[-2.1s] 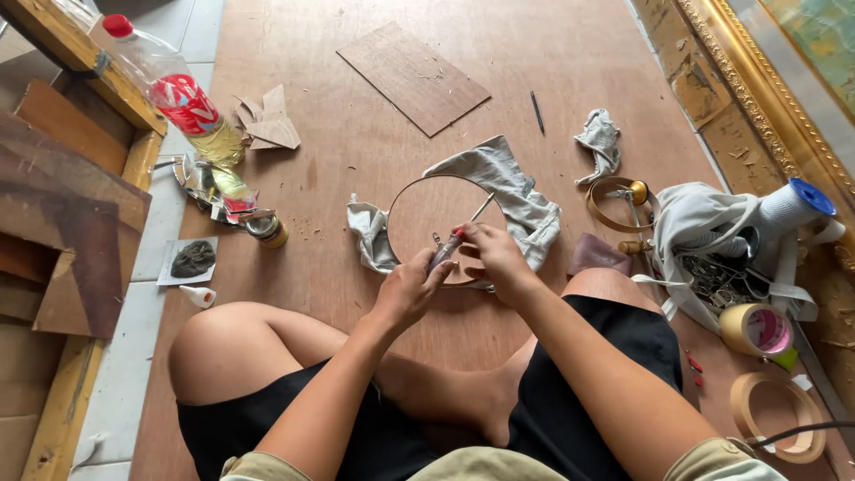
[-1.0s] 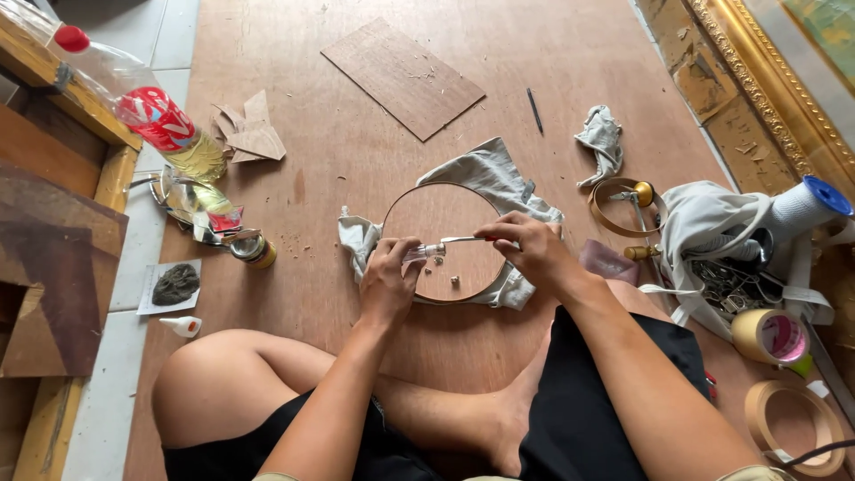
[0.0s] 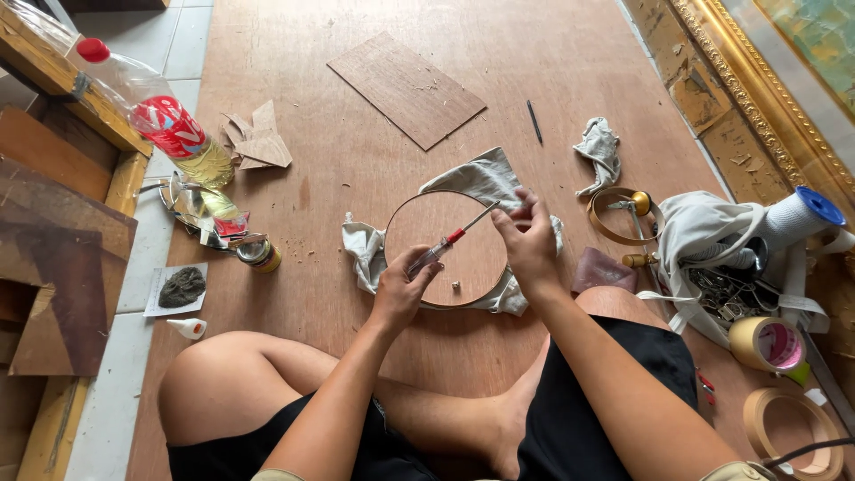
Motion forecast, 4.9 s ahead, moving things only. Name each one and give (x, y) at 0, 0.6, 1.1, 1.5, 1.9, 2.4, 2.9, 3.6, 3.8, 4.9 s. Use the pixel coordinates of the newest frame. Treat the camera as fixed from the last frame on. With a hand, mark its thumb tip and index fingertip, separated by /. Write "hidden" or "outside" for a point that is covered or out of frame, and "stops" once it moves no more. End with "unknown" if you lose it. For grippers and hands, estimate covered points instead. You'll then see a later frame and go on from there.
screwdriver with clear and red handle: (454, 237) (465, 226) (516, 218) (460, 241) (461, 236) (483, 236) (509, 246) (498, 256) (496, 260) (486, 259)
small metal screw fitting: (456, 286) (453, 281) (451, 278) (450, 275) (451, 270) (454, 280) (453, 267) (458, 274) stops
left hand: (440, 263)/(436, 248) (461, 262)/(462, 263) (454, 293)/(455, 286) (448, 275)/(450, 267) (451, 274)/(453, 261) (461, 279)/(462, 270) (452, 269)/(454, 262) (454, 277)/(455, 271) (458, 282)/(459, 275) (462, 281)/(459, 277)
right hand: (494, 213)/(515, 192) (422, 256)/(431, 240) (493, 238)/(495, 236) (454, 274)/(455, 262) (457, 266)/(454, 258) (488, 266)/(486, 255) (542, 254)/(535, 234) (517, 259)/(509, 244) (515, 261)/(505, 245) (503, 262)/(489, 244)

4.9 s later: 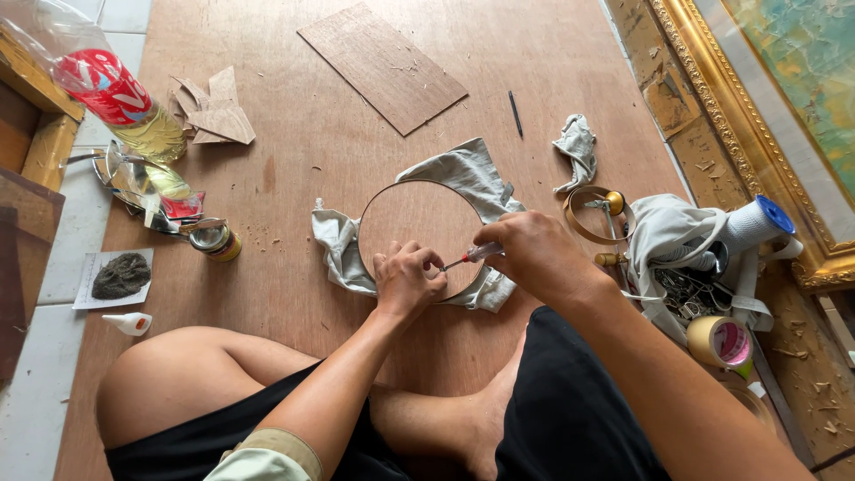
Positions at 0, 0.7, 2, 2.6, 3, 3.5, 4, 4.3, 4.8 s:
right hand: (489, 259)/(476, 240) (469, 253)/(468, 250) (471, 245)/(491, 257) (466, 236)/(481, 252) (480, 256)/(478, 257) (483, 257)/(470, 259) (488, 255)/(470, 258) (471, 246)/(486, 250) (475, 241)/(480, 246)

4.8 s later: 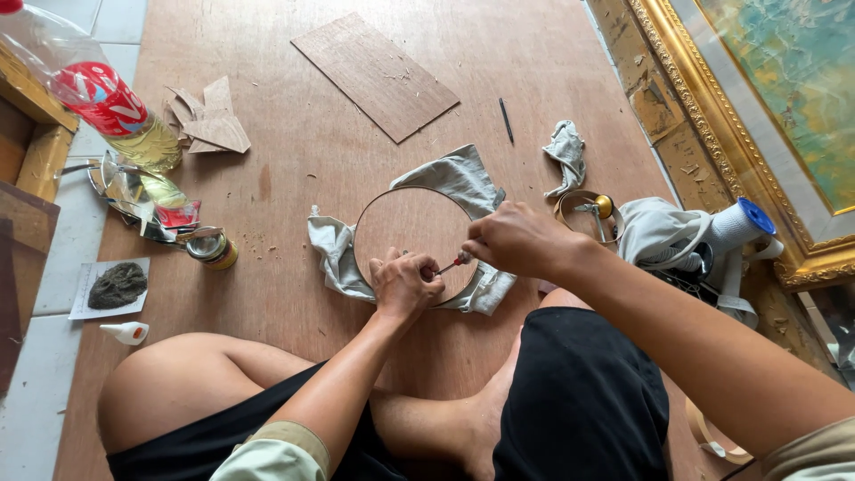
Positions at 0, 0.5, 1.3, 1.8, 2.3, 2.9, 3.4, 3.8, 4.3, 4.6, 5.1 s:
right hand: (467, 244)/(472, 249) (466, 249)/(478, 253) (487, 253)/(462, 253) (477, 256)/(457, 254) (480, 252)/(457, 256) (480, 252)/(469, 246) (488, 256)/(476, 253) (493, 255)/(459, 238) (477, 259)/(469, 225) (475, 243)/(481, 245) (468, 249)/(471, 248)

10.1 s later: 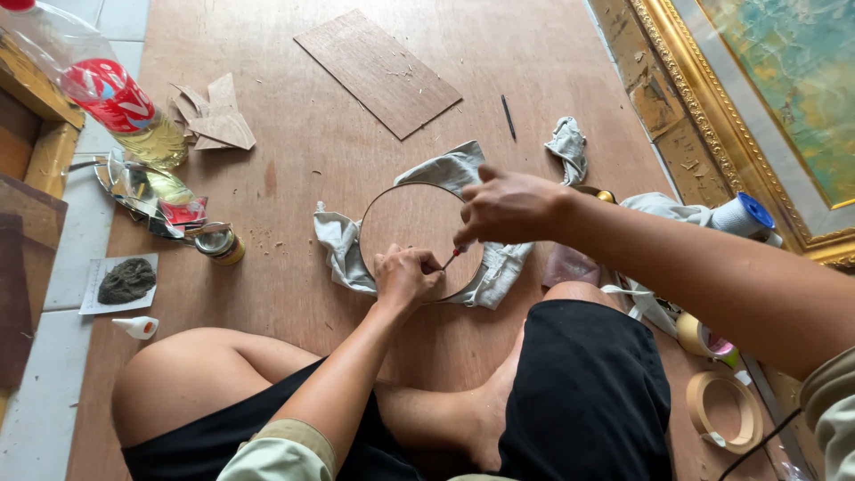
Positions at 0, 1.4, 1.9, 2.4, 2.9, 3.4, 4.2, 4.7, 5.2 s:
right hand: (485, 240)/(468, 245) (471, 251)/(466, 257) (488, 239)/(465, 232) (468, 240)/(473, 232) (466, 236)/(462, 240) (450, 243)/(455, 248) (461, 232)/(461, 237) (470, 245)/(461, 253) (475, 251)/(467, 254)

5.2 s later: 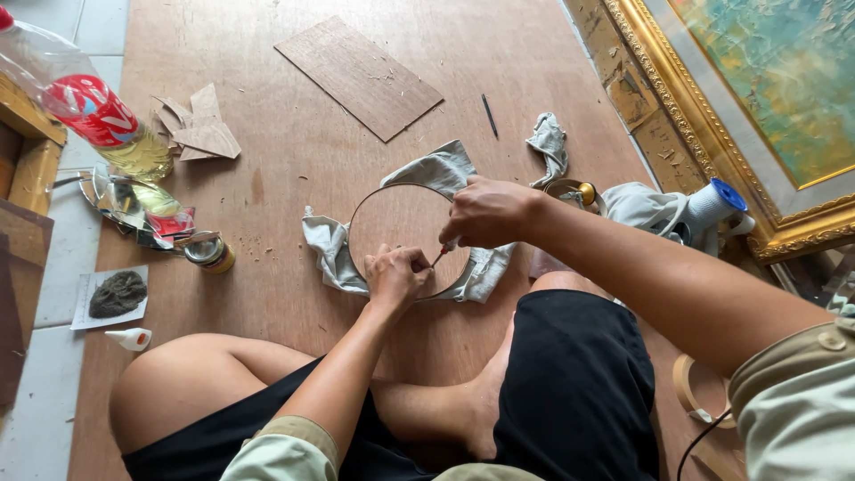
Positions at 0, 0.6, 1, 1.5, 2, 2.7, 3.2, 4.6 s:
screwdriver with clear and red handle: (446, 247) (488, 159) (499, 180) (503, 193) (502, 196) (430, 229) (439, 218) (541, 192)
round wooden disc: (409, 242) (409, 242) (409, 242) (416, 241) (426, 240) stops
large light grey cloth: (448, 172) (448, 172) (448, 172) (468, 188) stops
small metal screw fitting: (432, 267) (450, 267) stops
left hand: (429, 271)/(426, 269) (415, 265)/(421, 254) (428, 265)/(430, 266) (341, 261)/(328, 251) (390, 277)/(391, 269) (410, 262)/(407, 260) (405, 263)/(400, 251) (375, 240)/(376, 232)
right hand: (461, 244)/(453, 248) (508, 168)/(498, 180) (504, 195)/(491, 202) (479, 203)/(482, 209) (481, 205)/(488, 211) (426, 248)/(429, 240) (426, 242)/(430, 235) (515, 199)/(517, 197)

